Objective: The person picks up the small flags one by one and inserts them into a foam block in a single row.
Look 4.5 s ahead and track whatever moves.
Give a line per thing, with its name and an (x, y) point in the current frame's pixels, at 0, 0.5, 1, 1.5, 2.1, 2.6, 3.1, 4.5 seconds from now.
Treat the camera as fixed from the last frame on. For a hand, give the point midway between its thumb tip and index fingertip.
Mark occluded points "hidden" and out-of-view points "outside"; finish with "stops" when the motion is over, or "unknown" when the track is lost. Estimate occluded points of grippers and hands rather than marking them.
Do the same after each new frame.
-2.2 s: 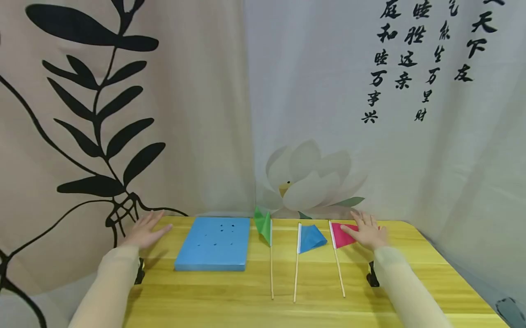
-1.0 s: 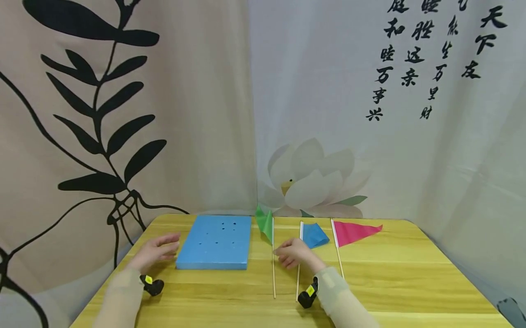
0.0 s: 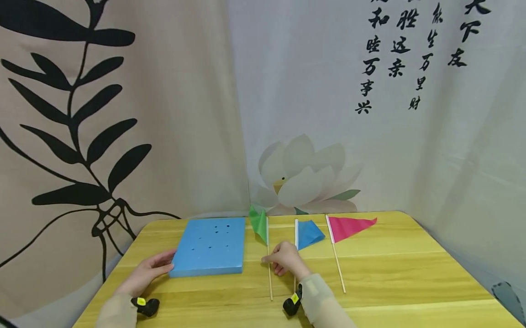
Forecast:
green triangular flag on a stick: (261, 226) (262, 227) (270, 229) (270, 229) (268, 212) (271, 189) (273, 175) (241, 172)
right hand: (262, 262) (263, 264) (266, 262) (263, 257) (266, 238) (261, 221) (259, 205) (214, 205)

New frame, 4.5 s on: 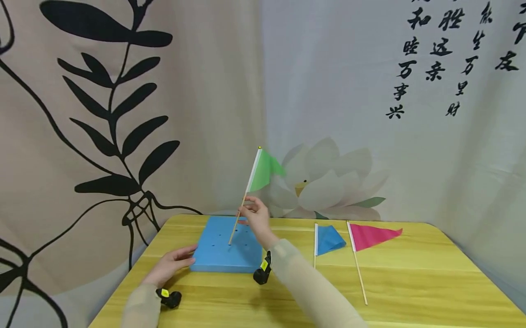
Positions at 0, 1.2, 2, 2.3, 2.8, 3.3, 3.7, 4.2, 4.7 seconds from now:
green triangular flag on a stick: (264, 172) (247, 175) (231, 191) stops
right hand: (236, 203) (218, 209) (214, 219) (235, 214) (292, 217) (310, 247) (312, 262) (312, 266) (316, 268)

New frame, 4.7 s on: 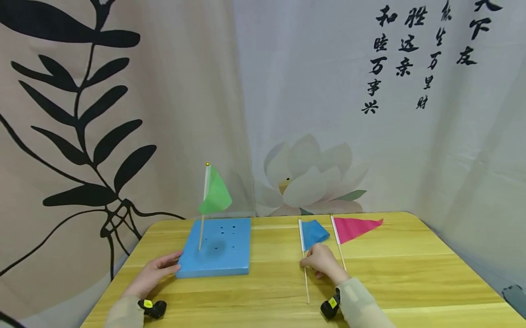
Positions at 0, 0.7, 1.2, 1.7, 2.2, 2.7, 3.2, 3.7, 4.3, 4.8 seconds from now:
blue triangular flag on a stick: (311, 233) (303, 231) (303, 232) (304, 228) (303, 203) (304, 185) (293, 183) (274, 176) (260, 175) (250, 178)
right hand: (301, 264) (300, 257) (292, 253) (294, 247) (293, 225) (291, 210) (276, 212) (253, 207) (233, 203) (221, 208)

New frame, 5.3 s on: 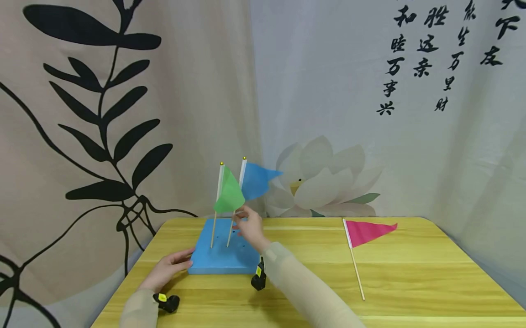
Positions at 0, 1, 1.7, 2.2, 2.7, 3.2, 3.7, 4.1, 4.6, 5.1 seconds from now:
blue triangular flag on a stick: (255, 181) (251, 193) stops
right hand: (227, 214) (253, 218) (330, 223) (349, 247) (350, 261) (352, 265) (357, 264) (357, 258) (349, 251) (346, 248)

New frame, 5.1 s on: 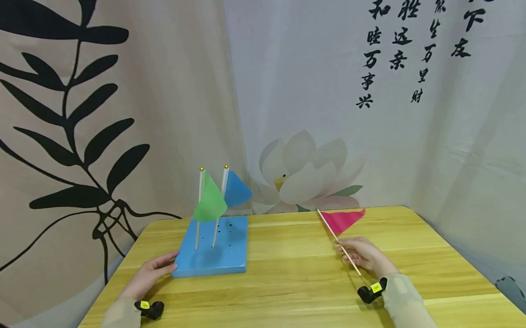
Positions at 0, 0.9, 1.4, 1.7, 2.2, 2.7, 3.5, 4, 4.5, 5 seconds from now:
pink triangular flag on a stick: (339, 222) (332, 199) (338, 192) (339, 189) (324, 181) (311, 179) (275, 172) (261, 171) (252, 177) (253, 179)
right hand: (331, 241) (331, 225) (334, 220) (332, 216) (310, 212) (291, 209) (248, 207) (235, 205) (230, 210) (229, 214)

